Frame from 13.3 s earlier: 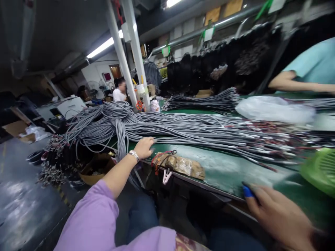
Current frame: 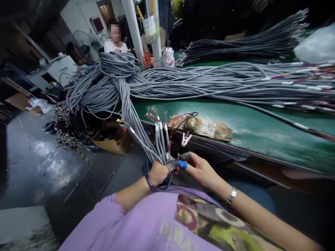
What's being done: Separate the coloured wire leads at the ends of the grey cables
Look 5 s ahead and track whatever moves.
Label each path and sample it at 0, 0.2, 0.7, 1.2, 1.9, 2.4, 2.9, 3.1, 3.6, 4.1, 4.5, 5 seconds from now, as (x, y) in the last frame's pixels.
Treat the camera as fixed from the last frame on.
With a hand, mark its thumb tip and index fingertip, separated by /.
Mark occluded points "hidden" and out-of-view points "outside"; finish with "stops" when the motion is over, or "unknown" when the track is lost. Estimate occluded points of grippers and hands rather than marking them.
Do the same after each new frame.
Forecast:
bunch of grey cables with coloured leads: (162, 153) (166, 154) (159, 150) (166, 153) (163, 153) (163, 153) (160, 150) (161, 150) (161, 151) (159, 147) (169, 143) (172, 141)
left hand: (181, 162)/(176, 165) (186, 167)/(179, 167) (176, 156)/(175, 164) (183, 162)/(178, 167) (179, 160)/(176, 167) (179, 159)/(177, 167) (177, 155)/(175, 163) (178, 154)/(175, 162) (178, 156)/(175, 165) (176, 155)/(171, 161) (183, 154)/(178, 157) (186, 152)/(184, 154)
right hand: (180, 162)/(181, 163) (177, 162)/(180, 164) (180, 159)/(185, 164) (177, 157)/(179, 160) (181, 156)/(182, 159) (179, 154)/(183, 161) (179, 156)/(185, 163) (180, 159)/(184, 164) (179, 157)/(182, 160) (195, 148)/(196, 152) (190, 135)/(181, 141) (190, 133)/(182, 139)

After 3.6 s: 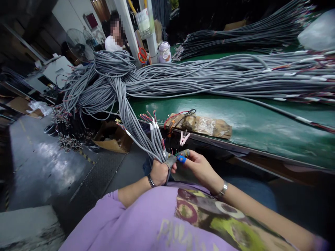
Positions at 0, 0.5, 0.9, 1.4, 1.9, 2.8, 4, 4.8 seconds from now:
bunch of grey cables with coloured leads: (160, 151) (158, 147) (167, 143) (170, 141) (166, 145) (162, 150) (162, 146) (164, 146)
left hand: (176, 156)/(174, 164) (174, 155)/(170, 160) (181, 153)/(177, 156) (184, 151)/(182, 153) (183, 155)/(178, 159) (179, 156)/(175, 165) (180, 152)/(177, 159) (181, 150)/(178, 157)
right hand: (177, 157)/(181, 159) (194, 146)/(195, 150) (188, 133)/(180, 140) (188, 131)/(180, 138) (190, 132)/(182, 140) (187, 144)/(190, 149) (187, 133)/(182, 139) (188, 131)/(181, 138)

